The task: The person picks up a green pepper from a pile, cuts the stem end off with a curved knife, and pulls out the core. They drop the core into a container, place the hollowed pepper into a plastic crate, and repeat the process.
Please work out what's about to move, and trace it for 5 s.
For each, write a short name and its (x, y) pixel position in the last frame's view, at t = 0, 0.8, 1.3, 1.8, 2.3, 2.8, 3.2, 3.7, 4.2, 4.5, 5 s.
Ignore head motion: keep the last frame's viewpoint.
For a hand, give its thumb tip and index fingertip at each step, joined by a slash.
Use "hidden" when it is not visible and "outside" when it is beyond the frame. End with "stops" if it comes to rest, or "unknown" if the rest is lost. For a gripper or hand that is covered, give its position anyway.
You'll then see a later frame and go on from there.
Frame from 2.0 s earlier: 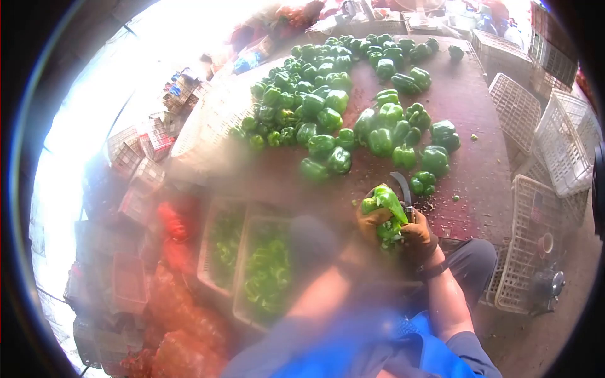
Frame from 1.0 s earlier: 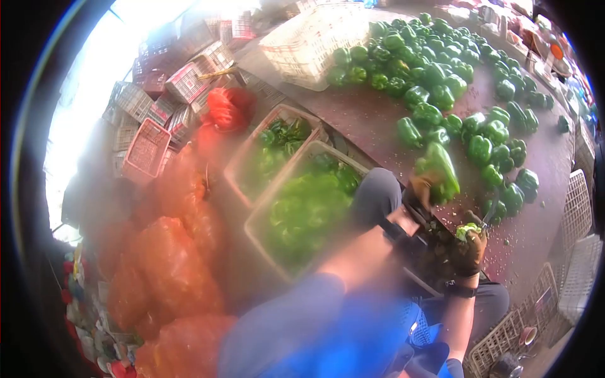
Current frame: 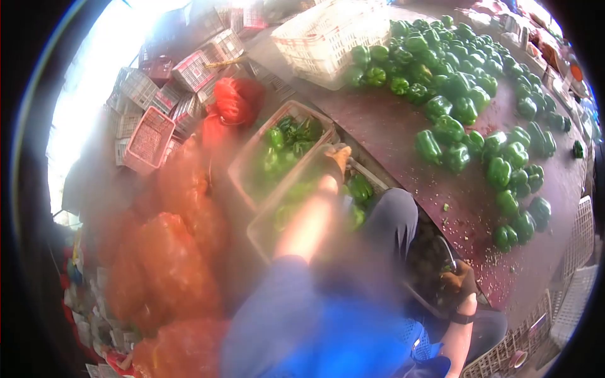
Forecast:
curved knife: (450, 257) hidden hidden hidden hidden (445, 259) (443, 261) (460, 251) (482, 236) (415, 187) (357, 165)
split green pepper: hidden (310, 128) (298, 132) (281, 140) (289, 155) (281, 163) (278, 178) (277, 184) (290, 166) (310, 164) (327, 177)
left hand: (347, 148)/(346, 146) (305, 129)/(298, 126) (281, 130)/(278, 122) (270, 135)/(268, 128) (274, 144)/(274, 133) (270, 152)/(267, 144) (259, 165)/(262, 152) (273, 169)/(277, 155) (280, 158)/(278, 151) (294, 152)/(292, 144) (312, 158)/(315, 152)
right hand: (442, 274)/(445, 266) (433, 265)/(437, 264) (432, 260)/(438, 258) (434, 263)/(440, 255) (437, 268)/(439, 269) (437, 269)/(439, 266) (438, 272)/(439, 270) (440, 273)/(441, 271) (463, 257)/(466, 248) (386, 210)/(400, 185) (341, 203)/(347, 182)

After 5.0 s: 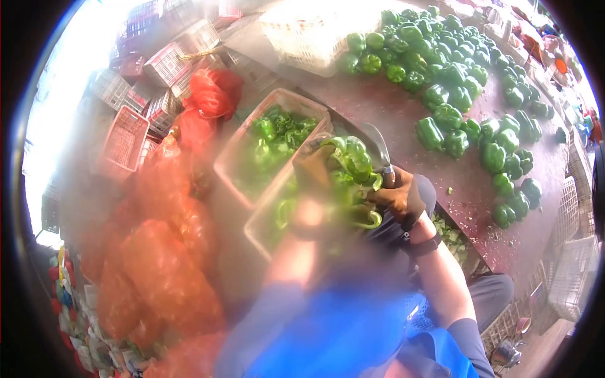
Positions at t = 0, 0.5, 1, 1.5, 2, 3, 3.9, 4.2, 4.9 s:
curved knife: (383, 154) (371, 160) (345, 94) (468, 157) (531, 211) (512, 206) (508, 206) (502, 205) (510, 212)
split green pepper: (352, 168) (300, 168) (300, 207) (301, 102) hidden hidden hidden hidden hidden
green pepper piece: (364, 215) (364, 211) (287, 105) hidden hidden hidden hidden hidden hidden
green bell pepper: hidden hidden hidden hidden (476, 78) (459, 70) (499, 199) (502, 199) (501, 213)
left hand: (335, 148)/(337, 141) (289, 169)/(286, 162) (301, 211)/(303, 199) (302, 111)/(300, 98) (462, 108)/(457, 99) (466, 81)/(453, 56) (493, 208)/(493, 181) (496, 209)/(494, 183) (494, 205)/(498, 189)
right hand: (369, 194)/(371, 172) (369, 200)/(368, 185) (343, 117)/(345, 114) (506, 214)/(507, 206) (518, 224)/(517, 217) (508, 220)/(508, 214) (507, 218)/(501, 213) (502, 216)/(501, 209) (496, 226)/(500, 214)

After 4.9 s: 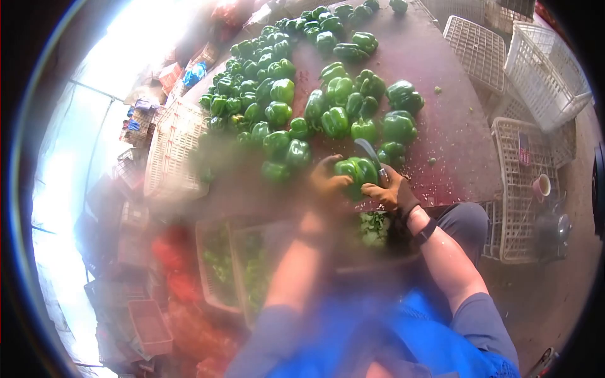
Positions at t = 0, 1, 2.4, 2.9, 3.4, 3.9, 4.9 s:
curved knife: (373, 157) (371, 161) (357, 165) (357, 167) (356, 166) (361, 165) (366, 177)
green bell pepper: (356, 176) (346, 184) (353, 186) (352, 183) (347, 183) (348, 184) (208, 241)
left hand: (344, 177)/(340, 158) (340, 190)/(326, 173) (344, 181)/(346, 176) (340, 179)/(342, 177) (336, 178)/(341, 174) (331, 180)/(334, 176) (196, 244)/(199, 240)
right hand: (366, 188)/(370, 167) (356, 186)/(359, 178) (360, 196)/(361, 185) (361, 194)/(361, 186) (360, 193)/(360, 185) (368, 187)/(369, 172) (369, 205)/(366, 190)

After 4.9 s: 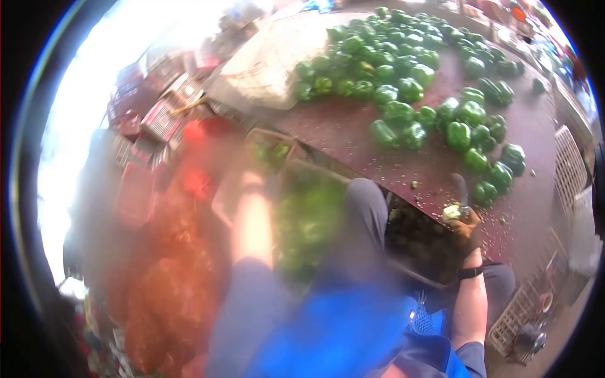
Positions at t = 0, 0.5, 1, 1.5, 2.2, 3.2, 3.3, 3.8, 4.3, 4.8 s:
curved knife: (462, 197) (445, 215) (459, 193) (463, 188) (454, 207) (490, 195) (493, 196) (489, 209) (486, 192) (483, 193)
green bell pepper: (384, 134) (385, 138) (381, 141) (448, 187) (446, 182) (464, 194) (464, 197) (466, 202) (454, 204) (454, 214)
left hand: (252, 148)/(257, 145) (383, 125)/(369, 121) (381, 134)/(375, 130) (450, 197)/(442, 175) (450, 181)/(439, 173) (467, 201)/(462, 187) (469, 200)/(467, 188) (472, 198)/(477, 183) (447, 207)/(455, 181) (463, 210)/(464, 194)
right hand: (450, 220)/(454, 207) (446, 238)/(447, 230) (454, 215)/(453, 210) (460, 207)/(457, 207) (451, 222)/(449, 225) (468, 211)/(471, 201) (472, 210)/(472, 202) (478, 211)/(474, 208) (469, 217)/(469, 204) (465, 218)/(468, 202)

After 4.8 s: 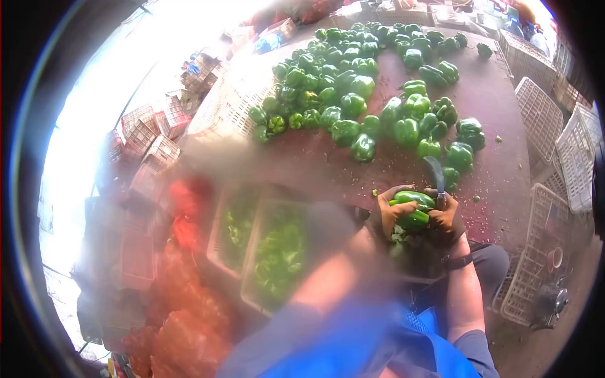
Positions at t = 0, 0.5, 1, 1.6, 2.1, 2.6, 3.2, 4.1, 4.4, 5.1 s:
curved knife: (439, 180) (441, 182) (464, 181) (440, 178) (442, 178) (429, 191) (409, 210) (414, 195) (418, 189) (427, 192)
green bell pepper: (413, 210) (409, 213) (405, 207) (245, 190) hidden hidden hidden hidden hidden hidden
pale pepper core: hidden hidden (436, 192) (419, 205) (417, 201) (414, 207) (406, 230) hidden hidden hidden
green bell pepper: (345, 132) (345, 132) (345, 132) (345, 132) (345, 132) (345, 132) (345, 132) (343, 128) (329, 140) (413, 192)
left hand: (414, 204)/(415, 188) (402, 201)/(419, 198) (394, 196)/(410, 190) (226, 199)/(240, 186) (331, 185)/(339, 176) (408, 209)/(411, 205) (265, 177)/(266, 174) (348, 139)/(344, 119) (336, 144)/(319, 135) (409, 204)/(402, 179)
right hand: (426, 211)/(426, 194) (426, 209)/(425, 193) (441, 195)/(442, 184) (426, 205)/(422, 190) (428, 204)/(421, 190) (419, 213)/(419, 199) (414, 234)/(411, 222) (416, 217)/(416, 211) (417, 213)/(415, 207) (426, 207)/(427, 207)

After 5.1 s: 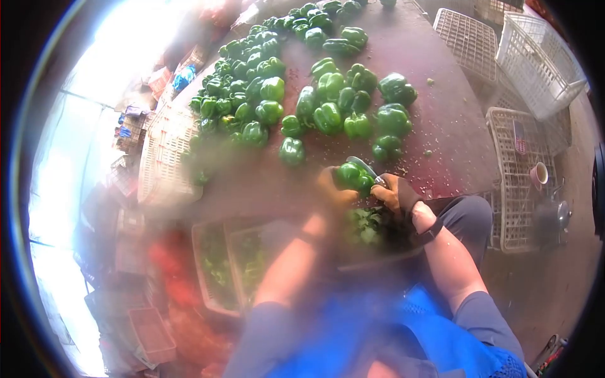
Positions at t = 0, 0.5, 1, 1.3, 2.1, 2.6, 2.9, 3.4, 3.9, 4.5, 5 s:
curved knife: (369, 171) (372, 189) (362, 171) (358, 175) (365, 162) (374, 155) (381, 151) (371, 153) (358, 149) (359, 147) (353, 153)
green bell pepper: (354, 178) (338, 174) (360, 188) (356, 192) (354, 187) (356, 185) (355, 177) (352, 168) (348, 168) (350, 168) (342, 164)
pale pepper core: hidden hidden hidden hidden hidden (360, 192) (359, 174) (354, 180) (349, 175) (343, 170) (347, 174)
left hand: (355, 191)/(338, 169) (341, 182)/(329, 169) (352, 180)/(355, 184) (349, 188)/(353, 186) (348, 198)/(349, 186) (350, 202)/(347, 184) (336, 191)/(335, 169) (350, 191)/(347, 165) (352, 185)/(347, 174) (343, 173)/(349, 166) (348, 179)/(354, 172)
right hand: (373, 188)/(375, 185) (377, 205)/(380, 205) (364, 205)/(366, 170) (360, 206)/(357, 175) (362, 188)/(360, 182) (366, 178)/(366, 180) (372, 171)/(373, 173) (361, 173)/(367, 171) (357, 172)/(358, 165) (357, 169)/(358, 167) (354, 183)/(353, 173)

